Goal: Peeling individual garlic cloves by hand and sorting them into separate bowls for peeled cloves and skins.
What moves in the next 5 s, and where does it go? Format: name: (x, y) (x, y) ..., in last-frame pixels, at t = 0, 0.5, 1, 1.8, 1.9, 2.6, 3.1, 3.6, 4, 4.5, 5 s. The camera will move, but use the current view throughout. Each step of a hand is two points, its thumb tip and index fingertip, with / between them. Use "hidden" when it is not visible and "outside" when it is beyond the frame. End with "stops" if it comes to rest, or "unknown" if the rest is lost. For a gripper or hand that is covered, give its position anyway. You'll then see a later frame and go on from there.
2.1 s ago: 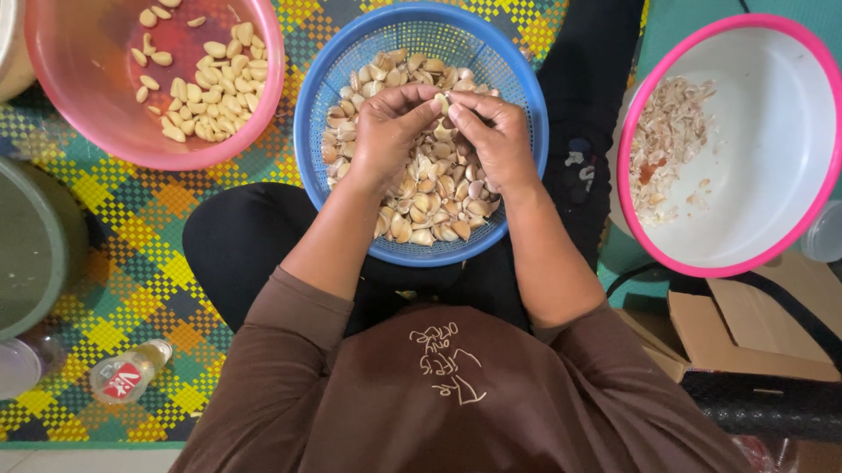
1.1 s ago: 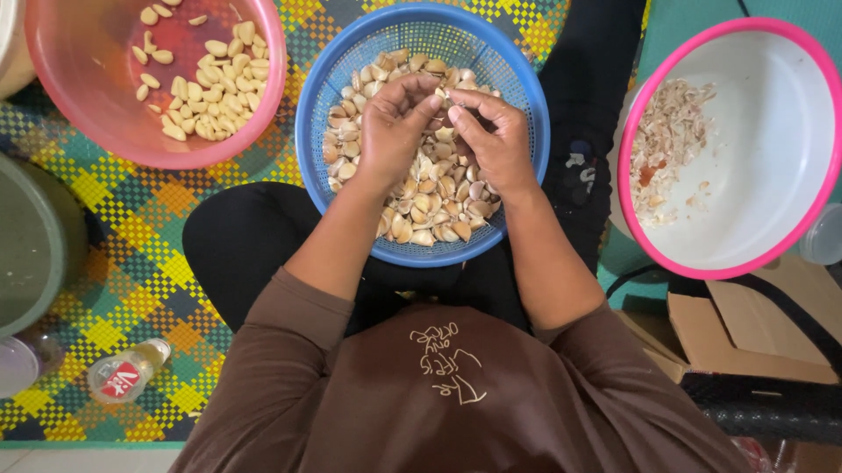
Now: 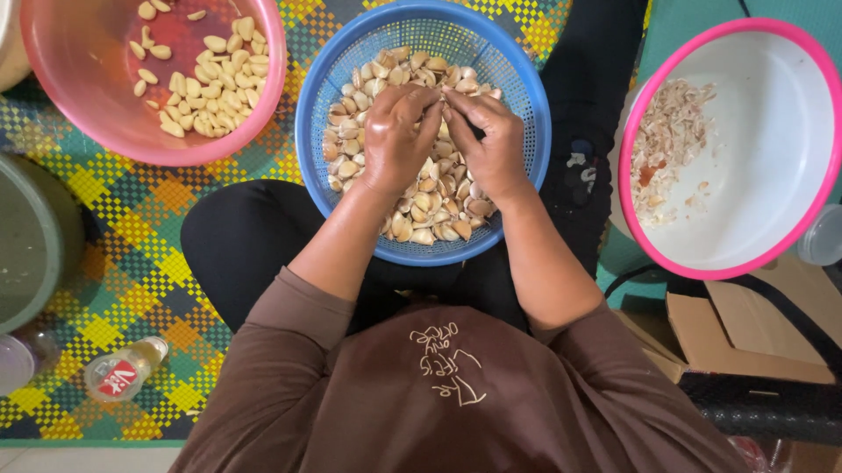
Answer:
garlic clove: (442, 96) (442, 98) (444, 99) (450, 104) (452, 105) (442, 88) (438, 88) (425, 91) (426, 89) (436, 97) (443, 104)
small knife with teal handle: (476, 130) (474, 130) (478, 128) (477, 147) (480, 151) (517, 129) (816, 155) (796, 143) (786, 152) (663, 141) (512, 126)
left hand: (437, 107)/(434, 94) (436, 107)/(436, 100) (438, 110)/(434, 116) (446, 109)/(443, 109) (445, 113)/(444, 105) (429, 94)/(429, 80) (422, 102)/(420, 92) (422, 104)/(426, 76) (418, 98)/(425, 78) (424, 103)/(436, 72) (424, 107)/(440, 90)
right hand: (445, 117)/(444, 92) (443, 116)/(445, 94) (445, 117)/(447, 94) (461, 113)/(455, 100) (470, 110)/(461, 99) (518, 90)/(511, 69) (823, 119)/(787, 145) (781, 133)/(801, 111) (778, 147)/(790, 128) (771, 112)/(732, 126) (474, 109)/(478, 85)

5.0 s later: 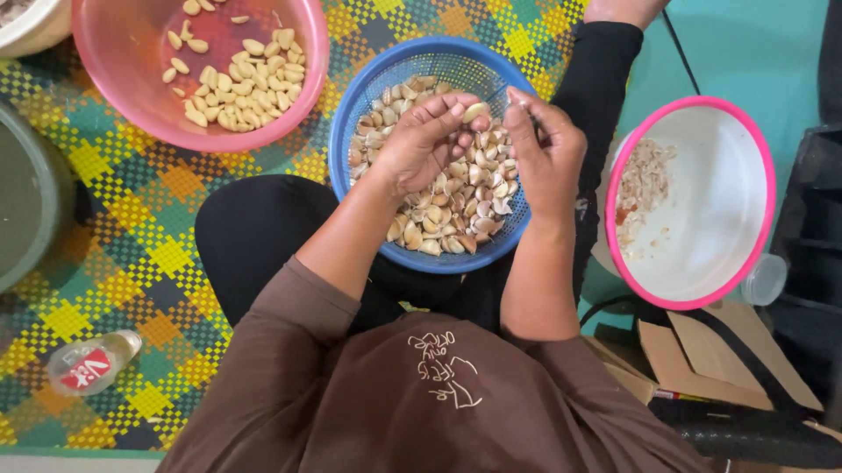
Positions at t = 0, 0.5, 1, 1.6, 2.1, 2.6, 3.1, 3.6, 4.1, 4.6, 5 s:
garlic clove: (475, 112) (473, 121) (469, 103) (459, 104) stops
small knife with teal handle: (539, 133) (512, 133) (499, 155) (506, 138) stops
left hand: (459, 112)/(474, 100) (461, 108)/(469, 113) (459, 116)/(466, 92) (447, 110)/(456, 90) (452, 113)/(457, 91) (453, 113)/(454, 93) (452, 114)/(454, 92) (453, 114)/(454, 97) stops
right hand: (511, 114)/(513, 96) (482, 125)/(486, 116) (507, 109)/(485, 104) (484, 130)/(481, 108) (472, 133)/(475, 105) (470, 132)/(473, 107) (470, 135)/(474, 106) (471, 130)/(474, 106) (479, 130)/(475, 113) stops

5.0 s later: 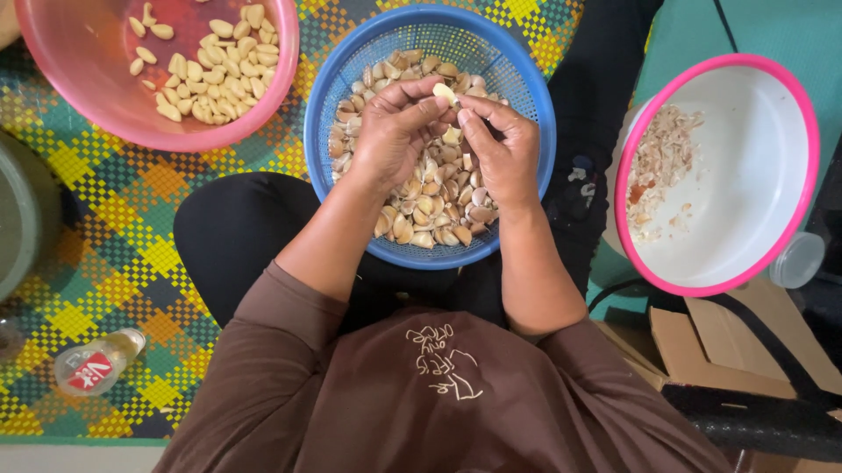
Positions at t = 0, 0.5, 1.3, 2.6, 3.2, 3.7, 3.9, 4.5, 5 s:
small knife with teal handle: (492, 130) (481, 147) (497, 131) (494, 129) (483, 137) (476, 144) (473, 143) (476, 143) (486, 134)
left hand: (435, 104)/(437, 84) (436, 103)/(441, 81) (446, 111)/(446, 89) (447, 114)/(453, 93) (445, 107)/(447, 81) (439, 102)/(443, 81) (441, 103)/(440, 81) (436, 104)/(441, 79) (435, 102)/(440, 70)
right hand: (464, 120)/(458, 102) (471, 117)/(464, 102) (468, 121)/(464, 107) (466, 122)/(461, 106) (460, 122)/(459, 95) (460, 119)/(459, 93) (457, 118)/(456, 92) (462, 117)/(456, 95) (469, 118)/(473, 85)

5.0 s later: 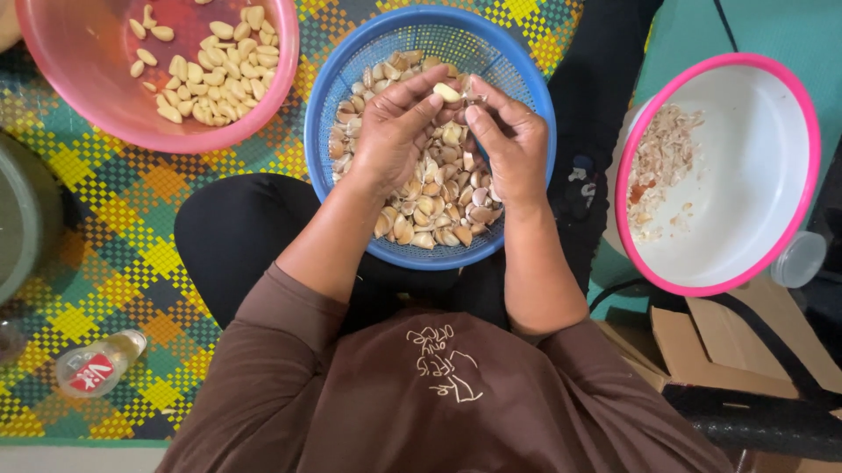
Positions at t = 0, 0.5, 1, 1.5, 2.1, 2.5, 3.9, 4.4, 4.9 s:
left hand: (437, 101)/(441, 70) (437, 101)/(435, 71) (434, 100)/(435, 76) (438, 105)/(441, 76) (440, 107)/(445, 82) stops
right hand: (470, 117)/(474, 84) (458, 121)/(458, 95) (465, 114)/(459, 94) (454, 124)/(458, 92) (457, 123)/(458, 97) (454, 123)/(455, 95) (455, 119)/(455, 97) (453, 125)/(456, 92) (452, 124)/(451, 103)

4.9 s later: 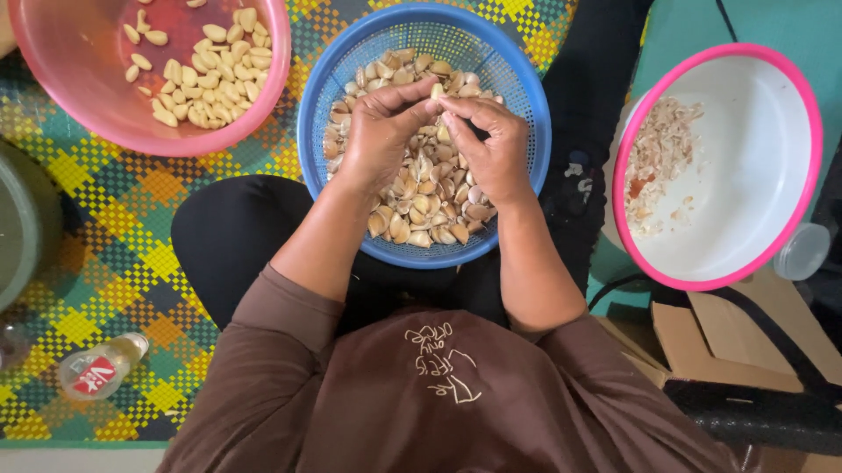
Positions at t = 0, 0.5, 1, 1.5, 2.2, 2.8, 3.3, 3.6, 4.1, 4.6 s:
garlic clove: (437, 93) (441, 94) (441, 93) (437, 94) (437, 93) (443, 92) (461, 125) (499, 101) (511, 85) (466, 99)
small knife with teal handle: (478, 130) (490, 125) (481, 135) (473, 135) (473, 132) (481, 139) (493, 140) (516, 140) (523, 138) (488, 145)
left hand: (432, 107)/(435, 85) (432, 106)/(436, 81) (433, 108)/(435, 81) (433, 109)/(431, 89) (434, 108)/(434, 90) (429, 102)/(437, 79) (446, 124)/(452, 82) (429, 96)/(432, 82) (440, 115)/(436, 112) (468, 122)/(461, 99)
right hand: (445, 122)/(443, 101) (462, 113)/(459, 94) (448, 124)/(446, 94) (441, 119)/(442, 95) (443, 118)/(444, 96) (471, 108)/(470, 75) (468, 128)/(471, 116) (508, 97)/(510, 93) (528, 98)/(527, 83) (480, 106)/(483, 99)

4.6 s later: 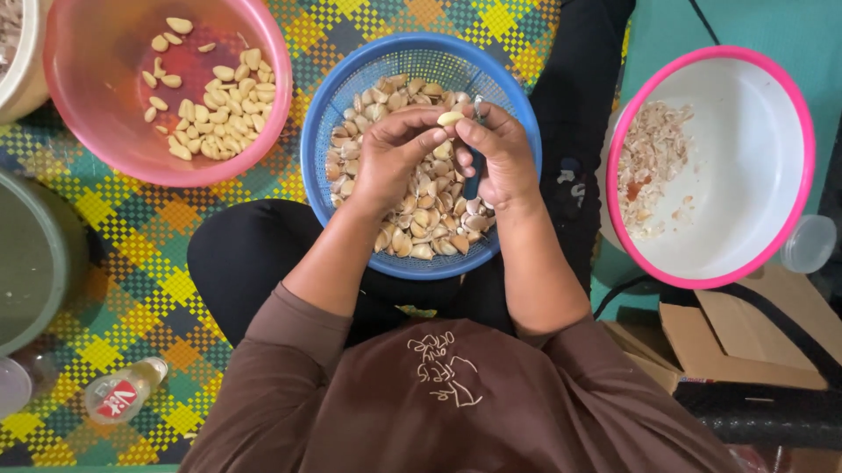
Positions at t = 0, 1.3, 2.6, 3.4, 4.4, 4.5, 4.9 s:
garlic clove: (450, 118) (434, 118) (428, 114) (434, 124) stops
left hand: (453, 140)/(445, 119) (418, 123)/(423, 103) (414, 120)/(417, 101) (422, 129)/(423, 111) stops
right hand: (464, 124)/(468, 117) (457, 151)/(449, 119) (454, 140)/(449, 119) (455, 144)/(446, 122) (458, 139)/(446, 120) stops

